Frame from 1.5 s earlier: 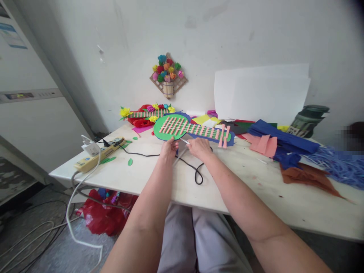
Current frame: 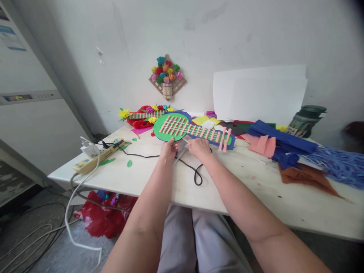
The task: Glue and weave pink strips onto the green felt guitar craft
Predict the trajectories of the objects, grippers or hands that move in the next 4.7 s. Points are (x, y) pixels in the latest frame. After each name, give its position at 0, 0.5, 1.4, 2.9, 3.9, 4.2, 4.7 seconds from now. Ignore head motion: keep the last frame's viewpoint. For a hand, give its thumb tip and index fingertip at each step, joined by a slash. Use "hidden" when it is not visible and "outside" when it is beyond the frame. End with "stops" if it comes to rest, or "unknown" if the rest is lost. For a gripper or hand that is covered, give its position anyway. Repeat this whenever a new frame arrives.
green felt guitar craft with pink strips and blue backing: (188, 130) (187, 129) (188, 130) (197, 127) (197, 127) (191, 127) (186, 124)
black-handled scissors: (188, 142) (189, 140) (190, 139) (197, 136) (195, 137) (188, 139) (209, 142)
left hand: (175, 138)/(174, 138) (174, 137)/(173, 137) (175, 137)/(175, 135) (182, 136)/(182, 136) (185, 137)/(185, 140) (177, 137)/(178, 139) (172, 136)/(173, 137)
right hand: (188, 144)/(190, 144) (189, 144)/(190, 144) (191, 143)/(192, 143) (190, 134)/(189, 140) (186, 133)/(189, 142) (181, 139)/(185, 146) (208, 142)/(210, 145)

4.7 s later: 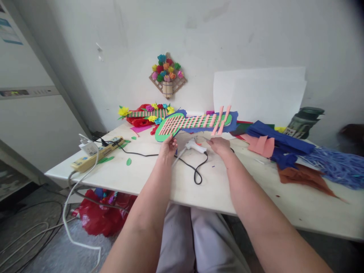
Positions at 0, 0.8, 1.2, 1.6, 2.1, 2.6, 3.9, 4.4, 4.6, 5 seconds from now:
black-handled scissors: (209, 142) (223, 154) stops
white hot glue gun: (192, 145) (191, 144) (194, 142) (196, 139) (196, 138) (197, 136) (194, 137) stops
right hand: (208, 141)/(210, 144) (193, 150)/(195, 141) (198, 146)/(200, 144) (199, 145)/(197, 143) (191, 144)/(190, 142) (191, 142)/(191, 139) (191, 143)/(190, 140) stops

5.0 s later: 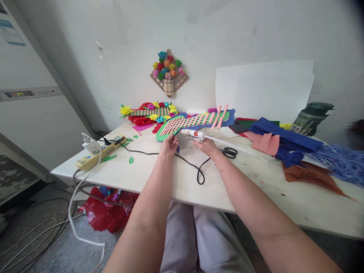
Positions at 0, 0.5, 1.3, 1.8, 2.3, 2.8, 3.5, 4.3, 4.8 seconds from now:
white hot glue gun: (195, 135) (195, 135) (194, 134) (191, 137) (186, 140) (184, 140) (190, 140) (196, 136) (195, 136)

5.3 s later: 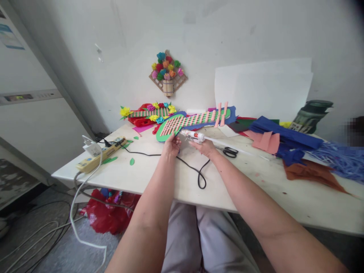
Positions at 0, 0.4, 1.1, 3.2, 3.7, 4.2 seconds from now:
green felt guitar craft with pink strips and blue backing: (187, 121) (187, 121) (185, 122) (180, 125) (176, 123) (180, 123)
white hot glue gun: (195, 136) (194, 136) (197, 135) (205, 130) (214, 122) hidden
right hand: (190, 142)/(192, 143) (190, 142)/(192, 145) (191, 141)/(193, 144) (198, 134)/(199, 136) (205, 125)/(207, 125) unknown

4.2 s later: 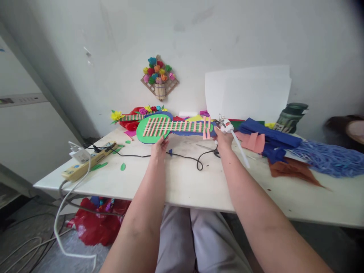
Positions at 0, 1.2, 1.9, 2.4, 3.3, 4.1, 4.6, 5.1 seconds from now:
green felt guitar craft with pink strips and blue backing: (171, 126) (174, 127) (170, 130) (170, 130) (168, 128) stops
white hot glue gun: hidden (225, 127) (223, 128) (223, 128) (224, 127) (194, 138) stops

